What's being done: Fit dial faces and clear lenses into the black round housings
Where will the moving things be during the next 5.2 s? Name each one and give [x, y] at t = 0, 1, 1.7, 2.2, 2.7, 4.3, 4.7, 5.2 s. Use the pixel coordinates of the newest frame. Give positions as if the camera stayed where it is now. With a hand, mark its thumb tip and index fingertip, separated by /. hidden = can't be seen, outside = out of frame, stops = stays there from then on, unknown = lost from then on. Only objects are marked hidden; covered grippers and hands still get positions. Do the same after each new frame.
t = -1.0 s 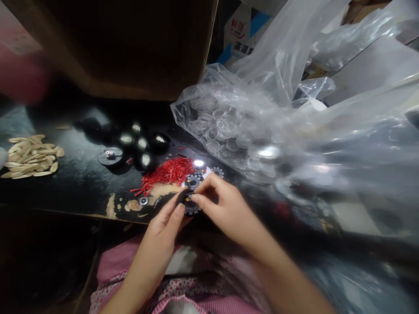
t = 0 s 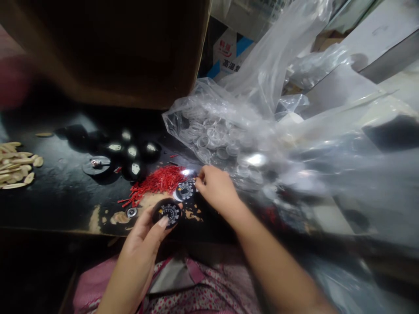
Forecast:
black round housing: [167, 215] [170, 207] [168, 216] [174, 206] [178, 209] hidden hidden hidden
black round housing: [135, 170] [135, 170] [135, 170] [135, 170] [135, 170] [135, 170] [121, 174] [161, 212]
black printed dial face: [169, 215] [173, 207] hidden hidden [179, 208] hidden hidden hidden
left hand: [167, 210]/[165, 197] [174, 213]/[171, 196] [174, 218]/[171, 207] [170, 213]/[169, 200] [182, 212]/[174, 201] [116, 199]/[113, 181] [133, 177]/[120, 156] [149, 205]/[164, 200]
right hand: [199, 179]/[199, 182] [180, 212]/[181, 220] [180, 219]/[189, 233] [181, 210]/[178, 214] [229, 168]/[232, 162] [143, 236]/[147, 241] [186, 198]/[185, 183] [193, 193]/[189, 186]

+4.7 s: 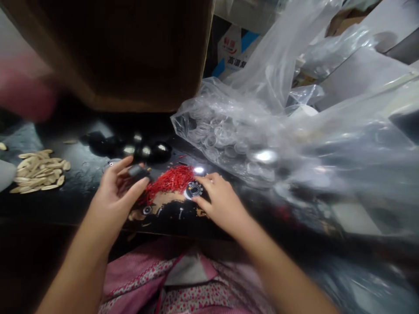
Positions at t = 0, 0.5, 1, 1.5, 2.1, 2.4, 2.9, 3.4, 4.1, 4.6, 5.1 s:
black round housing: [137, 174] [174, 210] [186, 205] [191, 214] [151, 215] [147, 216] [151, 211] [164, 204] [170, 213] [174, 208] [174, 221]
black printed dial face: [194, 189] [199, 195] [191, 207] [193, 214] [155, 216] [148, 215] [152, 209] [165, 203] hidden hidden [175, 220]
left hand: [148, 178]/[135, 159] [163, 203]/[175, 198] [181, 204]/[187, 197] [194, 216]/[192, 200] [153, 219]/[151, 200] [150, 214]/[151, 204] [152, 210]/[155, 199] [165, 205]/[161, 192] [176, 217]/[174, 205] [173, 210]/[174, 201] [181, 212]/[177, 204]
right hand: [196, 197]/[195, 183] [203, 191]/[199, 185] [201, 197]/[198, 200] [197, 211]/[198, 204] [185, 192]/[184, 192] [183, 193]/[183, 193] [172, 200]/[174, 201] [177, 209]/[177, 215] [181, 216]/[188, 230] [181, 209]/[178, 212] [248, 158]/[252, 152]

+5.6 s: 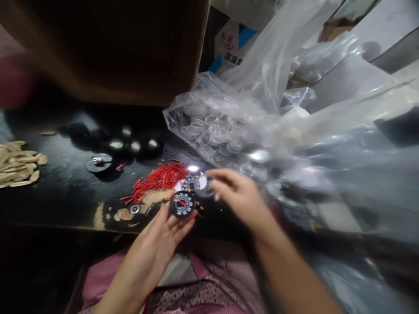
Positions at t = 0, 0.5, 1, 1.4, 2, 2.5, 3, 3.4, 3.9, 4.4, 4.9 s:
black round housing: [181, 205] [179, 220] hidden hidden hidden hidden hidden hidden hidden hidden hidden
black round housing: [99, 165] [99, 165] [99, 165] [100, 169] [136, 212] [170, 206] [173, 215] [143, 216] [141, 210] [135, 210] [158, 210]
black printed dial face: [189, 184] [189, 184] [189, 184] [189, 184] [189, 186] [174, 206] [176, 215] [145, 216] [143, 208] [137, 209] [163, 209]
clear round lens: [204, 184] [180, 219] hidden hidden hidden hidden hidden hidden hidden hidden hidden
left hand: [167, 201]/[182, 197] [185, 224]/[186, 201] [101, 276]/[107, 239] [108, 172]/[109, 154] [119, 201]/[145, 197] [162, 204]/[168, 195] [174, 218]/[174, 200] [149, 219]/[150, 204] [142, 213]/[149, 198] [142, 209]/[142, 194] [164, 215]/[164, 203]
right hand: [212, 180]/[205, 173] [181, 190]/[184, 212] [170, 201]/[169, 213] [160, 229]/[162, 237] [191, 188]/[193, 185] [180, 198]/[179, 197] [179, 209]/[184, 204] [177, 205]/[173, 208] [159, 206]/[159, 209] [164, 212]/[169, 217] [170, 213]/[175, 223]

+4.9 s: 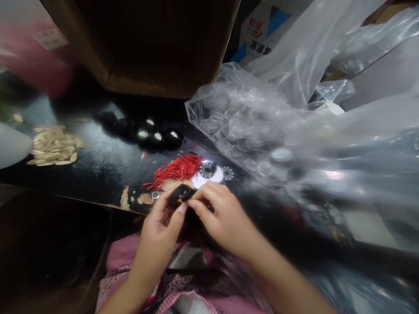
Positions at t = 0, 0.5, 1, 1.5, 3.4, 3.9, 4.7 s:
black round housing: [181, 196] [180, 197] [194, 199] [206, 201] hidden hidden hidden
black round housing: [143, 136] [143, 136] [143, 136] [143, 136] [106, 137] [170, 198] [191, 194]
black printed dial face: [185, 196] [182, 196] [193, 199] [203, 201] hidden hidden hidden
black printed dial face: [208, 169] [208, 169] [208, 169] [208, 169] [208, 169] [205, 179] [197, 196]
red gauge needle: [185, 201] [181, 200] [191, 201] [198, 202] hidden hidden hidden
right hand: [191, 200]/[196, 210] [190, 202]/[189, 204] [198, 195]/[198, 197] [264, 168]/[260, 163] [203, 190]/[200, 191] [205, 183]/[206, 171] [200, 189]/[206, 189]

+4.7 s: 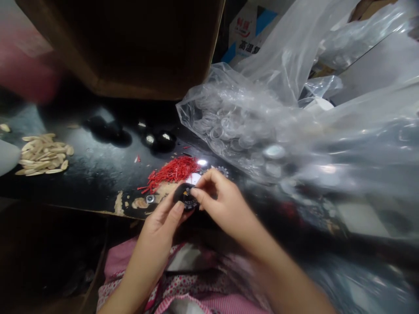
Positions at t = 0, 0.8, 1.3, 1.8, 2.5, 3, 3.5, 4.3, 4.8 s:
black round housing: [185, 196] [158, 201] [165, 198] [180, 194] [179, 206] [181, 197] [179, 196] [187, 197] [184, 204]
black printed dial face: [190, 198] [160, 200] [166, 197] [182, 193] hidden hidden [179, 196] [189, 195] hidden
clear round lens: hidden hidden hidden hidden hidden hidden hidden [190, 194] [186, 204]
left hand: [183, 199]/[184, 185] [159, 200]/[159, 191] [166, 195]/[169, 184] [183, 199]/[182, 184] [184, 213]/[181, 199] [181, 205]/[178, 187] [174, 201]/[172, 186] [184, 192]/[190, 185] [194, 206]/[193, 189]
right hand: [193, 191]/[199, 191] [186, 181]/[187, 184] [188, 195]/[189, 200] [190, 200]/[189, 207] [188, 211]/[198, 223] [192, 201]/[187, 201] [233, 162]/[228, 167] [194, 207]/[186, 195] [190, 176]/[189, 199]

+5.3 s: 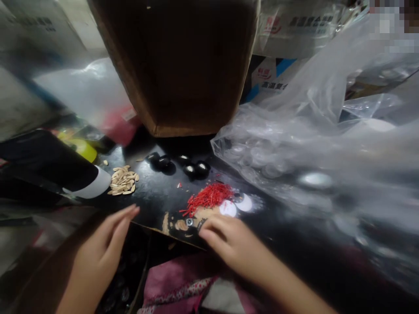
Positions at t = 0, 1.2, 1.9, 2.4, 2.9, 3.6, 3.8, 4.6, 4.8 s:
black round housing: [155, 160] [205, 234] [211, 233] [219, 224] [221, 230] [223, 236] [221, 237] [195, 228] [199, 222]
black printed dial face: hidden [244, 203] [243, 201] [228, 221] [225, 233] [225, 238] [223, 239] [195, 227] [200, 222]
left hand: [128, 202]/[133, 195] [205, 232]/[203, 217] [203, 220]/[214, 217] [212, 222]/[215, 212] [219, 233]/[219, 217] [226, 237]/[222, 221] [228, 240]/[223, 224] [199, 226]/[200, 214] [203, 223]/[204, 210]
right hand: [205, 229]/[207, 239] [237, 205]/[235, 195] [244, 200]/[245, 193] [232, 215]/[229, 209] [227, 225]/[231, 225] [229, 231]/[229, 225] [230, 234]/[228, 226] [218, 220]/[219, 225] [216, 225]/[218, 226]

